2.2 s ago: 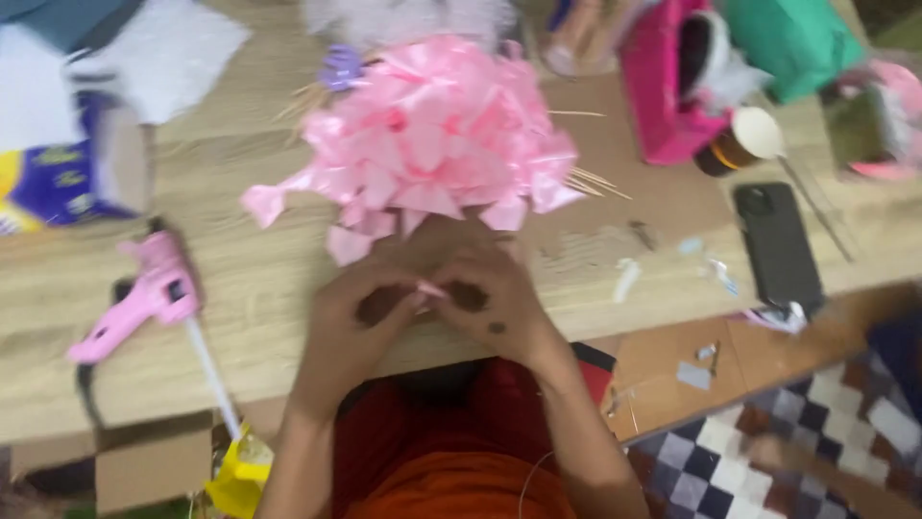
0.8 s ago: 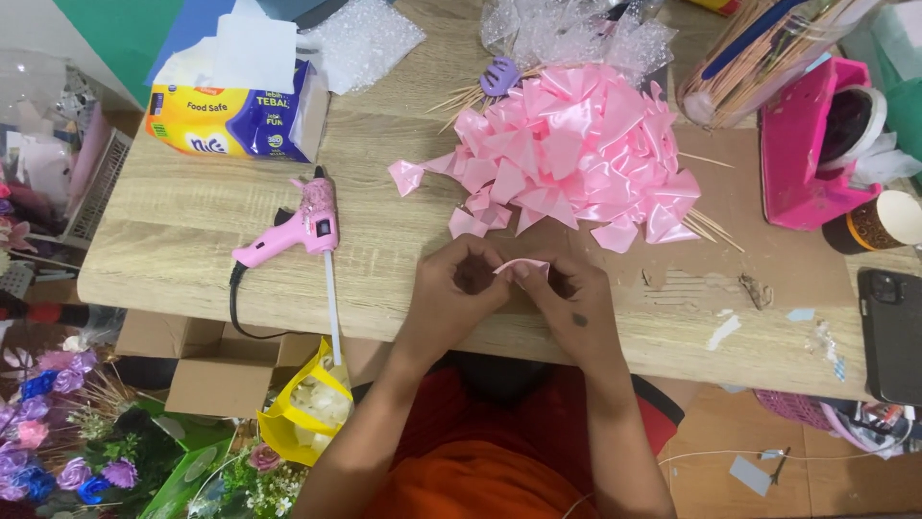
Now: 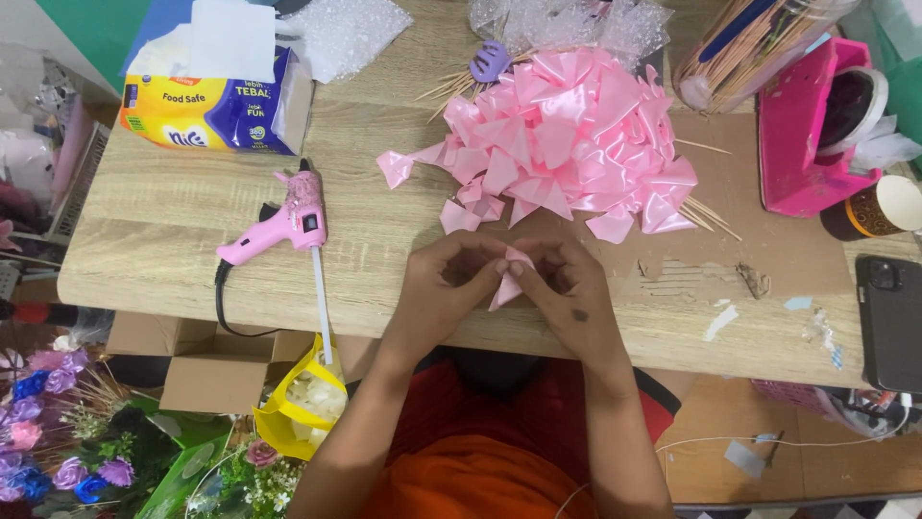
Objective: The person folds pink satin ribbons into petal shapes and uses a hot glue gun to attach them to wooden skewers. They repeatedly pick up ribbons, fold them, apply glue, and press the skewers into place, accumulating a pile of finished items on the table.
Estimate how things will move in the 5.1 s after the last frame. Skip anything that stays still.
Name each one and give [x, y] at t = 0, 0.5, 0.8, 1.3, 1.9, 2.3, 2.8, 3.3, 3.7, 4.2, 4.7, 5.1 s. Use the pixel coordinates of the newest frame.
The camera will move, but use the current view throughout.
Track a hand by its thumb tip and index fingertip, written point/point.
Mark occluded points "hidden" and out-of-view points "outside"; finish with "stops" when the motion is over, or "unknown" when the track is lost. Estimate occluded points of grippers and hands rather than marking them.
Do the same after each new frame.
pink hot glue gun: [292, 222] [292, 222] [292, 222] [292, 222] [292, 222] [292, 222] [292, 222] [301, 223] [415, 265] [433, 279] [422, 288] [441, 298]
left hand: [510, 263]/[512, 247] [516, 275]/[517, 243] [511, 273]/[513, 237] [515, 277]/[520, 255] [504, 268]/[510, 254] [509, 269]/[513, 242] [498, 265]/[492, 237] [281, 248]/[277, 207] [448, 273]/[449, 291] [458, 288]/[440, 303] [439, 305]/[424, 303] [463, 308]/[442, 301]
right hand: [505, 265]/[508, 245] [510, 262]/[503, 249] [518, 261]/[510, 244] [512, 264]/[501, 252] [511, 268]/[499, 258] [509, 260]/[497, 252] [513, 264]/[508, 246] [517, 262]/[531, 246] [516, 261]/[513, 241] [518, 259]/[510, 237] [526, 257]/[520, 236] [526, 255]/[519, 236]

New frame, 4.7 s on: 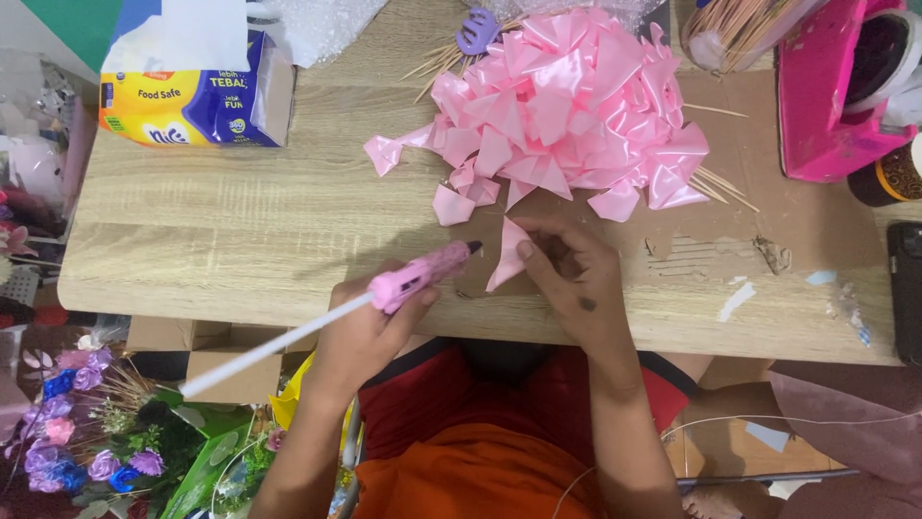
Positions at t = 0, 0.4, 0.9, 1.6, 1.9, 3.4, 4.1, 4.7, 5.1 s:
pink hot glue gun: [411, 281] [429, 292] [435, 289] [340, 240] [294, 223] stops
folded pink satin petal: [509, 254] [506, 254] [508, 255] [513, 255] [511, 256] [509, 252] [500, 254] [486, 259] [341, 287]
left hand: [431, 297]/[417, 295] [454, 300]/[433, 293] [459, 302]/[433, 291] [356, 262]/[337, 243] [290, 256]/[260, 223] [507, 276]/[477, 225] [500, 275]/[468, 216] [486, 280]/[457, 215] [315, 324]/[253, 245]
right hand: [519, 243]/[512, 221] [520, 241]/[511, 220] [516, 240]/[510, 220] [524, 244]/[522, 215] [522, 245]/[526, 211] [521, 251]/[537, 228] [493, 269]/[500, 220] [472, 288]/[474, 244] [356, 281]/[358, 260]

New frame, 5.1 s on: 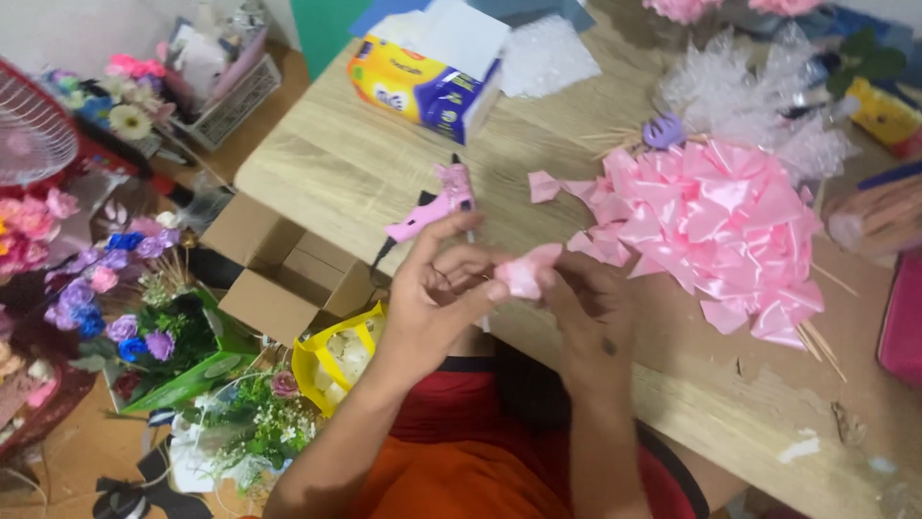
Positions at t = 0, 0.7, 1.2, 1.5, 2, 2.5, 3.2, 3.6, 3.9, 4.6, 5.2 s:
folded pink satin petal: [527, 271] [417, 294] [451, 318] [456, 321] [454, 319] [495, 316] [529, 241] [523, 162] [512, 169] [493, 180] [493, 180]
folded pink satin petal: [543, 186] [543, 186] [543, 186] [543, 186] [543, 186] [543, 186] [543, 186] [543, 186] [543, 186] [516, 149] [519, 150]
left hand: [507, 289]/[481, 209] [403, 309]/[410, 310] [460, 329]/[453, 345] [456, 336]/[418, 364] [462, 334]/[428, 361] [502, 341]/[487, 342] [528, 223]/[539, 225] [524, 136]/[530, 142] [556, 161]/[554, 163] [507, 148]/[488, 140] [521, 165]/[517, 168]
right hand: [535, 272]/[539, 257] [454, 321]/[459, 297] [471, 337]/[469, 329] [474, 334]/[476, 336] [485, 325]/[481, 328] [519, 315]/[513, 328] [748, 342]/[703, 383] [741, 345]/[726, 394] [754, 351]/[730, 372] [752, 357]/[775, 346] [752, 360]/[773, 348]

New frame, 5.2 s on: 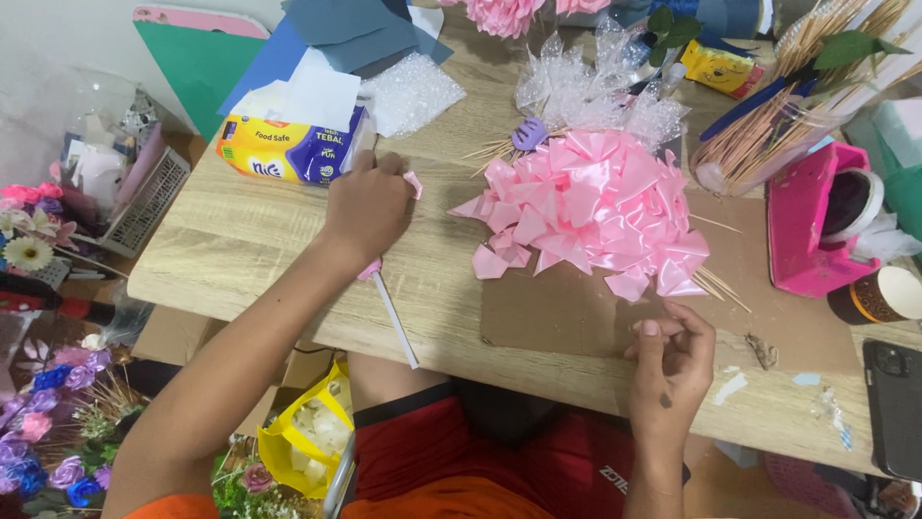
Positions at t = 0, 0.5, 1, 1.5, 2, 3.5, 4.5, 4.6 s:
folded pink satin petal: [412, 183] [389, 168] stops
folded pink satin petal: [488, 262] [488, 262] [488, 262] [485, 230] [448, 223] hidden hidden hidden
pile of pink satin petals: [594, 206] [594, 206] [594, 206] [594, 206] [594, 206] [659, 184] [667, 192] [664, 179]
left hand: [407, 199]/[407, 202] [394, 196]/[406, 220] [417, 224]/[430, 236] [479, 273]/[483, 272] [411, 210]/[408, 192] [509, 226]/[502, 218] [453, 183]/[473, 170] [476, 188]/[514, 177]
right hand: [652, 323]/[668, 307] [651, 323]/[664, 308] [648, 325]/[653, 313] [608, 305]/[631, 283] [623, 306]/[616, 301] [620, 226]/[617, 192] [599, 214]/[608, 209] [608, 182]/[616, 194]

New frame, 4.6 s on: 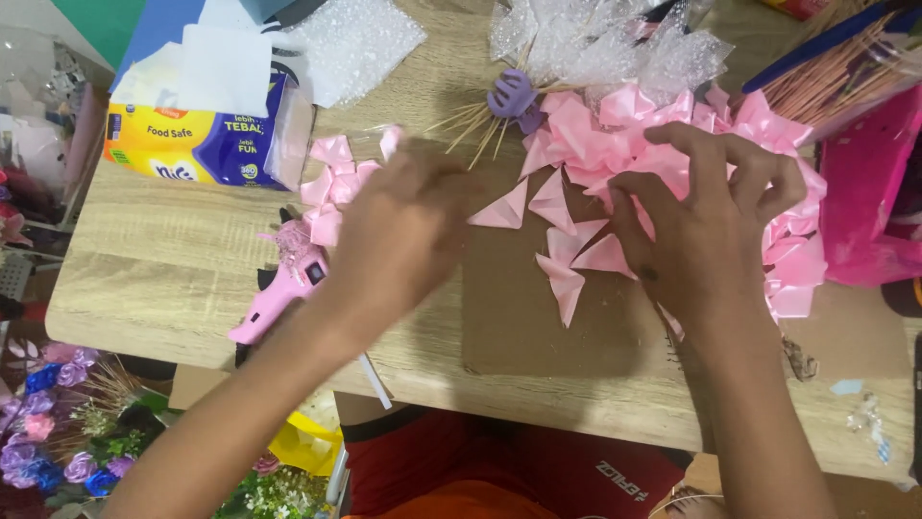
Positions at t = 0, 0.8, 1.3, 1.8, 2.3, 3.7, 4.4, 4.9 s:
pile of pink satin petals: [691, 180] [658, 200] [679, 185] [724, 200] [728, 203] [706, 231] [725, 218] [730, 236]
left hand: [433, 206]/[483, 189] [440, 263]/[426, 254] [495, 162]/[473, 199] [599, 107]/[568, 150] [617, 96]/[609, 128] [623, 161]/[600, 181] [387, 139]/[404, 142] [494, 195]/[441, 225]
right hand: [613, 178]/[624, 193] [487, 253]/[479, 255] [679, 244]/[711, 217] [784, 255]/[809, 264] [858, 193]/[868, 178] [634, 153]/[656, 129] [599, 132]/[588, 119] [553, 196]/[562, 153]

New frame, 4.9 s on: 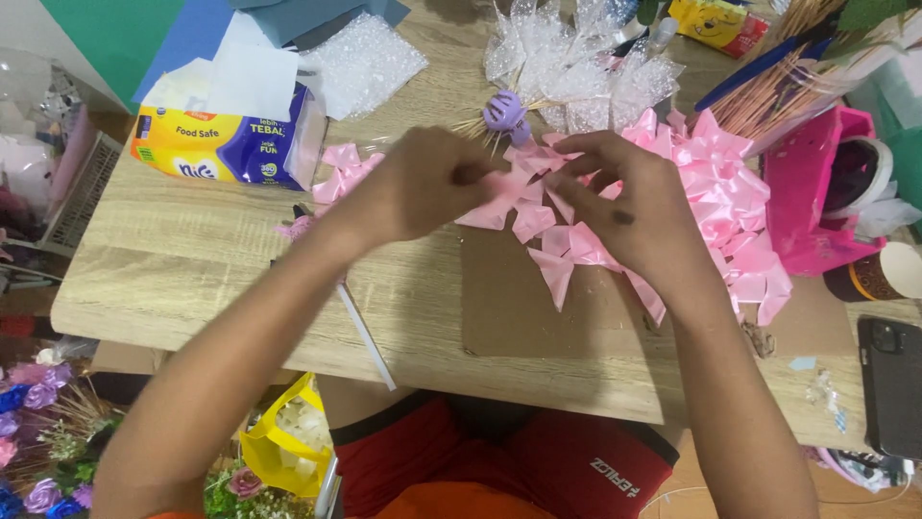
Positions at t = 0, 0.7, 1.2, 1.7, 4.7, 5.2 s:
pile of pink satin petals: [691, 209] [699, 206] [652, 205] [694, 206] [673, 245] [673, 245]
left hand: [498, 182]/[455, 203] [512, 132]/[507, 149] [538, 174]/[519, 180] [447, 176]/[438, 181] [504, 285]/[496, 261] [500, 287]/[495, 273]
right hand: [548, 180]/[554, 148] [573, 192]/[571, 184] [712, 166]/[700, 120] [557, 182]/[555, 189] unknown

